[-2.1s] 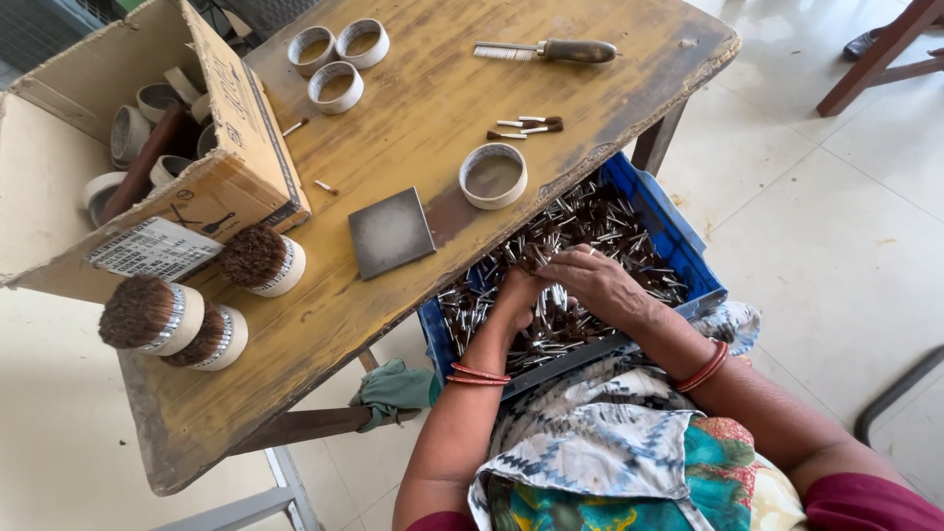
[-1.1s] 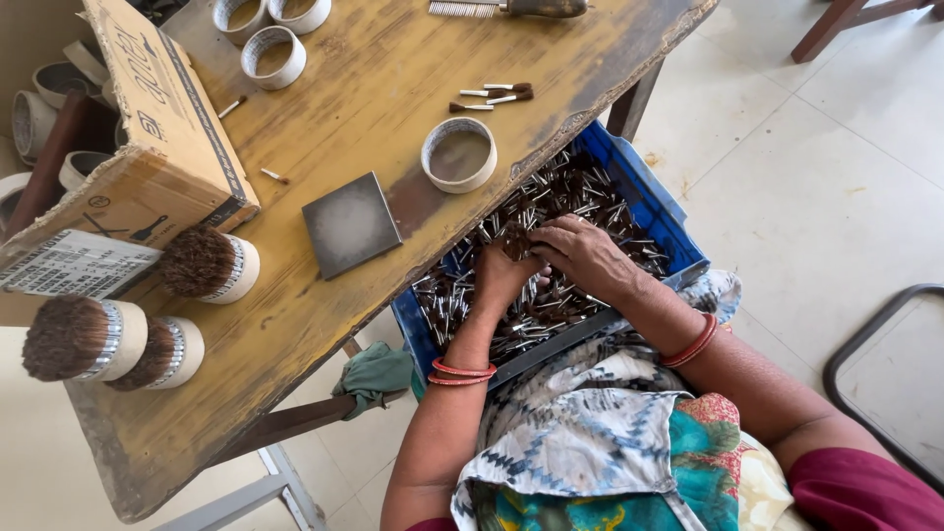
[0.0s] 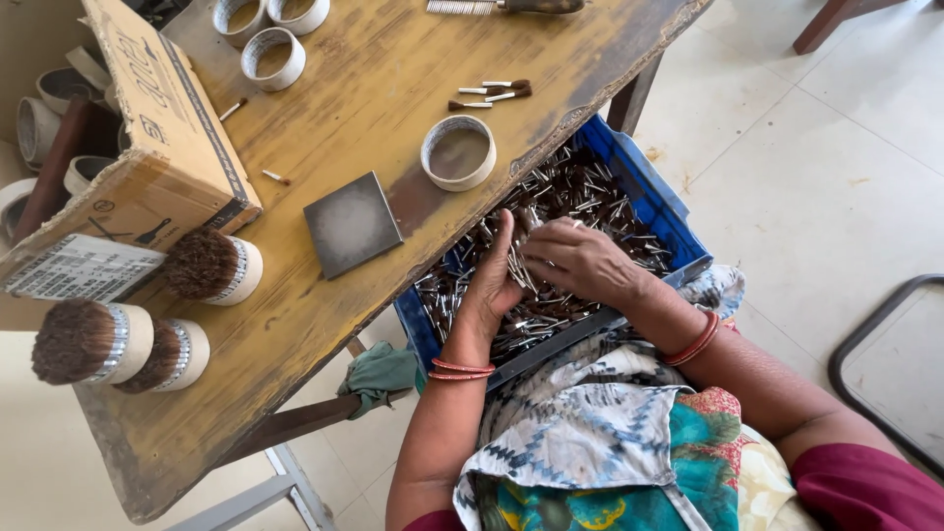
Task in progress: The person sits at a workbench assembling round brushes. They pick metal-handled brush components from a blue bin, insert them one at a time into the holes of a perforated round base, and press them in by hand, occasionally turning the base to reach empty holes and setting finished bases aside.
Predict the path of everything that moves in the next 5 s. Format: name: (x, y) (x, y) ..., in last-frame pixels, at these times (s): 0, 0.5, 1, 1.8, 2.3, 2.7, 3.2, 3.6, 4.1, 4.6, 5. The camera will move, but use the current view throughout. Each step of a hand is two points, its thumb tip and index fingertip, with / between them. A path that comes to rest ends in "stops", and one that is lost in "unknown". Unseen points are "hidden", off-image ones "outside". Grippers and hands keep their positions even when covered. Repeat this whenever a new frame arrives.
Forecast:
left hand: (503, 216)/(535, 227) (554, 253)/(550, 228) (530, 221)/(542, 223) (549, 252)/(545, 232) (558, 248)/(549, 223) (561, 245)/(554, 231) (556, 250)/(549, 230) (556, 254)/(549, 221) (560, 253)/(551, 219) (563, 274)/(565, 249) (556, 262)/(548, 237)
right hand: (533, 272)/(523, 251) (533, 288)/(529, 205) (549, 252)/(537, 237) (548, 259)/(536, 249) (555, 239)/(554, 202) (571, 227)/(573, 213) (573, 222)/(575, 221) (536, 301)/(531, 213) (557, 246)/(547, 219) (544, 294)/(519, 238) (554, 256)/(541, 228)

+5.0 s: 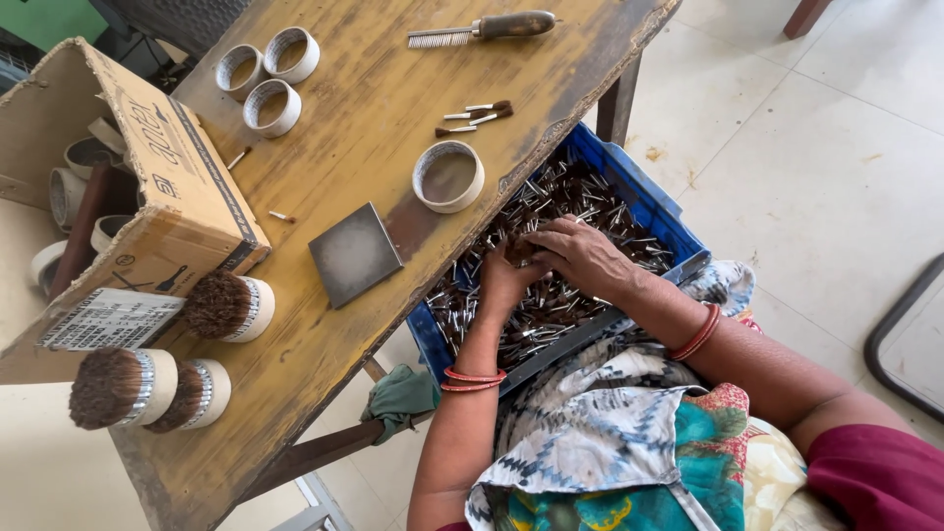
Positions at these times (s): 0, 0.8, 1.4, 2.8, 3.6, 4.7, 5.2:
bunch of brown-bristled metal brush heads: (519, 251) (505, 253) (522, 265) (535, 264) (534, 259) (516, 255) (523, 273)
left hand: (548, 266)/(538, 242) (517, 238)/(520, 238) (553, 275)/(551, 246) (558, 270)/(550, 246) (563, 274)/(555, 251) (521, 240)/(526, 233) (542, 263)/(541, 247)
right hand: (540, 260)/(525, 235) (536, 300)/(519, 292) (533, 302)/(500, 240) (539, 264)/(529, 252) (554, 231)/(550, 225) (539, 264)/(534, 251) (519, 312)/(497, 260)

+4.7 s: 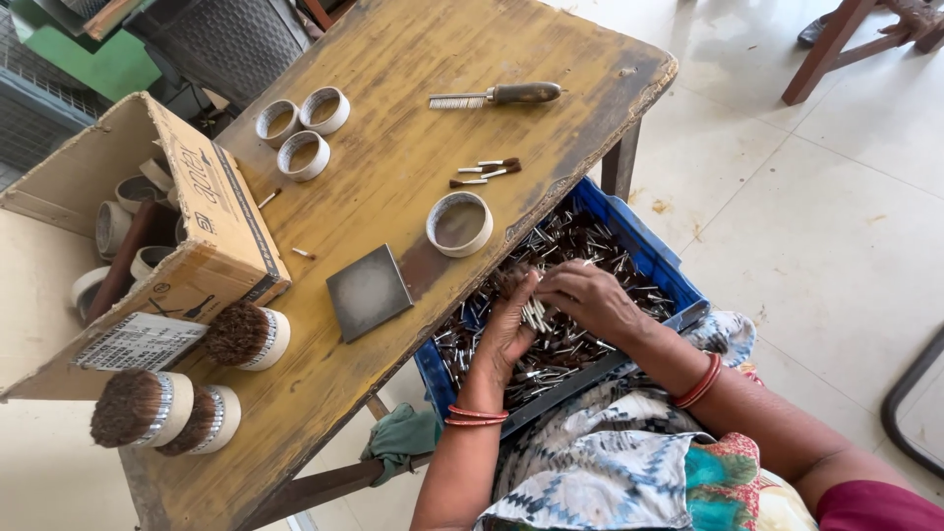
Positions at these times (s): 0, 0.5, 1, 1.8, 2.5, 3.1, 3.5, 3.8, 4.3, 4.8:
bunch of brown-bristled metal brush heads: (524, 292) (530, 309) (514, 288) (508, 287) (525, 295) (528, 295) (545, 284) (554, 290) (544, 283) (544, 298)
left hand: (529, 278)/(534, 272) (549, 301)/(548, 286) (536, 292)/(535, 280) (529, 276)/(533, 268) (552, 316)/(553, 285) (548, 305)/(517, 259) (561, 299)/(536, 249) (576, 307)/(545, 242) (564, 299)/(558, 269) (574, 308)/(583, 297)
right hand: (545, 300)/(541, 288) (525, 347)/(506, 295) (524, 318)/(512, 281) (525, 320)/(516, 306) (525, 331)/(500, 271) (530, 275)/(528, 274) (546, 270)/(543, 266) (549, 269)/(548, 270) (563, 259)/(561, 258) (534, 322)/(518, 258)

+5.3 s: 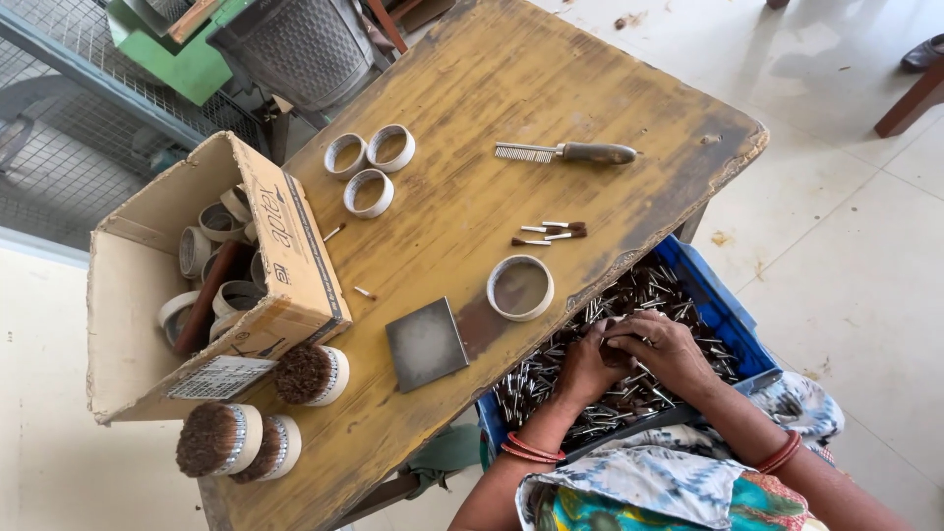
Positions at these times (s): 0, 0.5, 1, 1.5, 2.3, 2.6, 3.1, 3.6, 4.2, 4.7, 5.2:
bunch of brown-bristled metal brush heads: (614, 350) (604, 342) (589, 352) (600, 357) (590, 359) (597, 362) (589, 346) (594, 361) (594, 351) (601, 350) (625, 379)
left hand: (636, 362)/(620, 324) (624, 354)/(614, 340) (598, 337)/(598, 324) (612, 360)/(607, 332) (603, 340)/(600, 330) (625, 370)/(623, 343) (610, 356)/(607, 336) (620, 361)/(624, 338) (619, 349)/(606, 331) (634, 356)/(633, 328) (636, 363)/(625, 312)
right hand: (619, 345)/(612, 334) (619, 360)/(609, 347) (622, 346)/(620, 333) (605, 364)/(599, 345) (609, 364)/(608, 342) (603, 380)/(586, 324) (614, 358)/(607, 345) (596, 388)/(582, 317) (610, 346)/(607, 308) (626, 336)/(626, 337) (628, 332)/(630, 330)

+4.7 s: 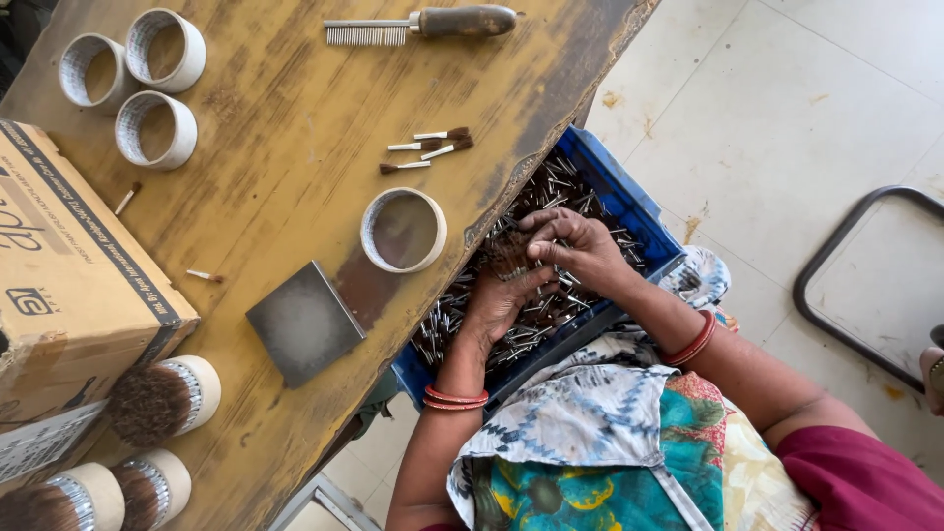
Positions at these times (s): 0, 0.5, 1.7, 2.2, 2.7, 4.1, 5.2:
bunch of brown-bristled metal brush heads: (510, 257) (538, 280) (514, 272) (529, 291) (370, 208) (360, 215) (360, 215)
left hand: (546, 270)/(540, 236) (548, 276)/(529, 222) (544, 277)/(543, 250) (564, 314)/(490, 221) (567, 308)/(562, 279) (561, 240)/(508, 201) (498, 230)/(525, 230)
right hand: (534, 250)/(534, 250) (535, 241)/(537, 236) (522, 306)/(483, 252) (517, 283)/(528, 277) (363, 240)/(356, 229) (563, 299)/(596, 303) (526, 269)/(521, 248)

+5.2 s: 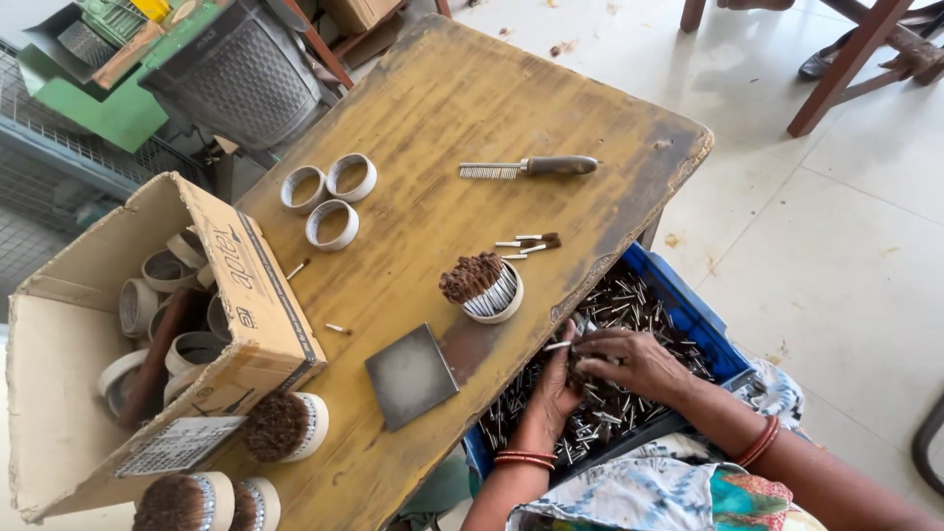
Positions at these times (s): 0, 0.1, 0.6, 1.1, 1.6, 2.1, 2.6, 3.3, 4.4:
bunch of brown-bristled metal brush heads: (577, 354) (581, 366) (601, 362) (592, 357) (562, 348) (583, 370) (571, 358) (569, 362) (570, 353)
left hand: (563, 330)/(587, 334) (577, 334)/(584, 333) (605, 352)/(602, 344) (613, 377)/(584, 337) (583, 350)/(584, 346) (576, 342)/(595, 347) (600, 379)/(602, 363) (600, 374)/(589, 356) (598, 368)/(591, 351)
right hand: (588, 360)/(584, 342) (588, 358)/(585, 345) (608, 334)/(597, 317) (590, 357)/(581, 331) (581, 357)/(577, 336) (593, 350)/(582, 336) (591, 373)/(577, 362) (589, 373)/(576, 357) (599, 366)/(587, 349)

